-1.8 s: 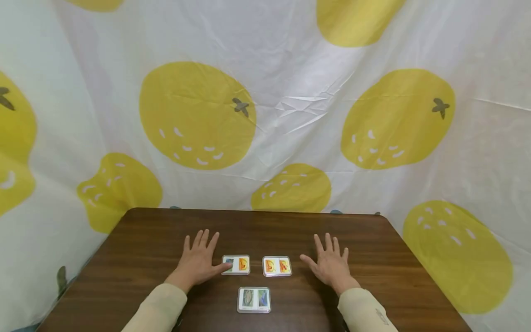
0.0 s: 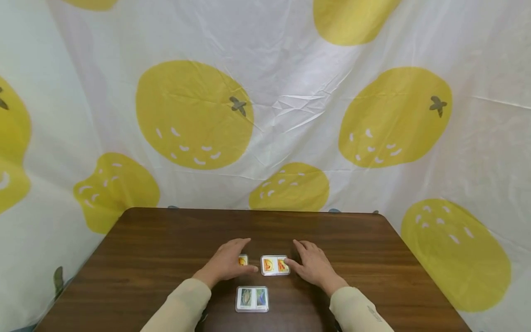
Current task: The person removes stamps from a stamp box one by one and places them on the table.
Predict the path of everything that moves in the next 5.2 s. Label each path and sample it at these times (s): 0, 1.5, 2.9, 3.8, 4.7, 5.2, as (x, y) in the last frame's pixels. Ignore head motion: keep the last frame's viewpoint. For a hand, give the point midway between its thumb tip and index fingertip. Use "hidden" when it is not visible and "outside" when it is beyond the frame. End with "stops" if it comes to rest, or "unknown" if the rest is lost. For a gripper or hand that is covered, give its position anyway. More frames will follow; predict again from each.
left hand: (257, 248) (271, 255) (272, 261) stops
right hand: (291, 245) (282, 257) stops

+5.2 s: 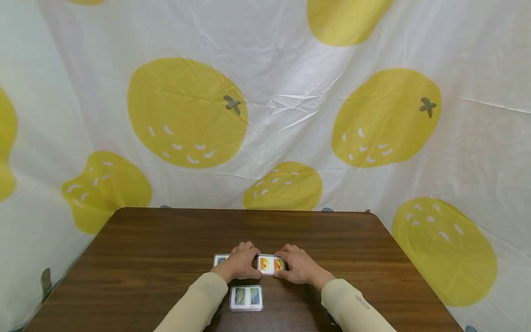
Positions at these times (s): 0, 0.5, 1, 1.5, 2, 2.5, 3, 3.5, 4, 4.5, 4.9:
clear plastic box lid: (271, 265) (271, 264) (271, 263) (272, 263) (275, 261) (285, 259) (295, 258) (304, 258) (315, 260) (323, 263) (324, 264)
right hand: (277, 258) (277, 258) (278, 257) (280, 257) (282, 256) (289, 254) (300, 253) (308, 253) (319, 256) (325, 257) (326, 258)

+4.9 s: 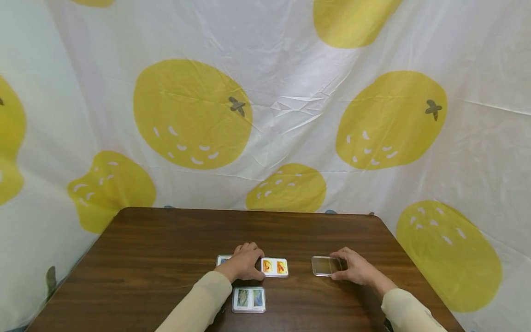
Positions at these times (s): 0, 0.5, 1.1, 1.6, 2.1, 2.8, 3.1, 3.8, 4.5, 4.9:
right hand: (330, 261) (331, 262) (332, 262) (324, 253) (310, 248) (294, 244) (292, 248) (289, 255) stops

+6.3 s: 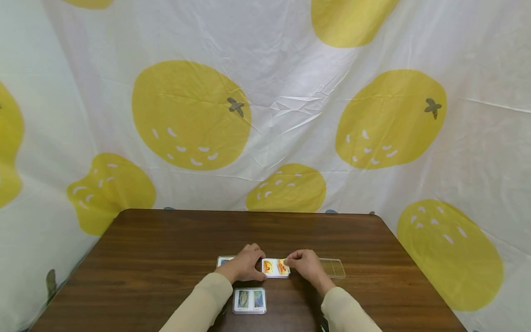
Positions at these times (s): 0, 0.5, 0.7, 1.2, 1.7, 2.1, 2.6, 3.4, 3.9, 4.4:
yellow and red stamp: (284, 267) (283, 267) (285, 266) (294, 264) (302, 265) (305, 267) (306, 268) stops
right hand: (288, 256) (288, 256) (289, 256) (297, 255) (305, 255) stops

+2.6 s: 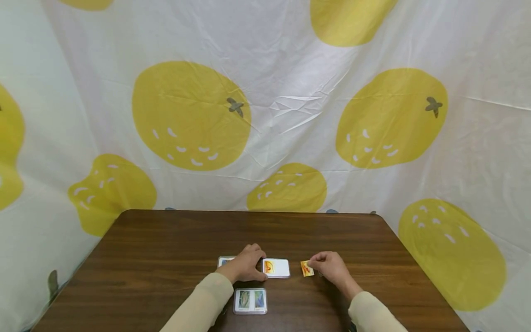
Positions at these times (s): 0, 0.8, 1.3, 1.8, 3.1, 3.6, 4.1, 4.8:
right hand: (310, 258) (312, 259) (311, 259) (310, 256) (289, 245) (282, 247) (281, 249) (277, 253)

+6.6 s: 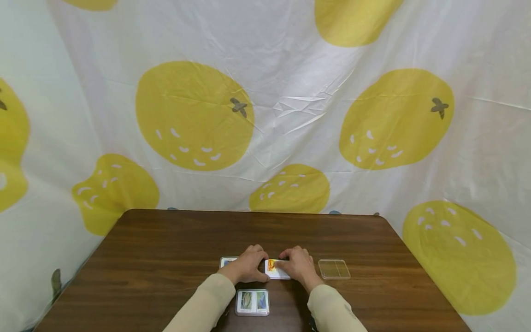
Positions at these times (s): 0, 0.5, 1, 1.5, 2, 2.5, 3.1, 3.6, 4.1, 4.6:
yellow and red stamp: (272, 266) (273, 265) (272, 265) (273, 265) (272, 264) (271, 263) (277, 257) (287, 258) (294, 260) (298, 265)
right hand: (280, 256) (280, 257) (279, 256) (279, 256) (279, 255) (278, 256) (283, 253) (292, 252) (299, 255) (303, 259)

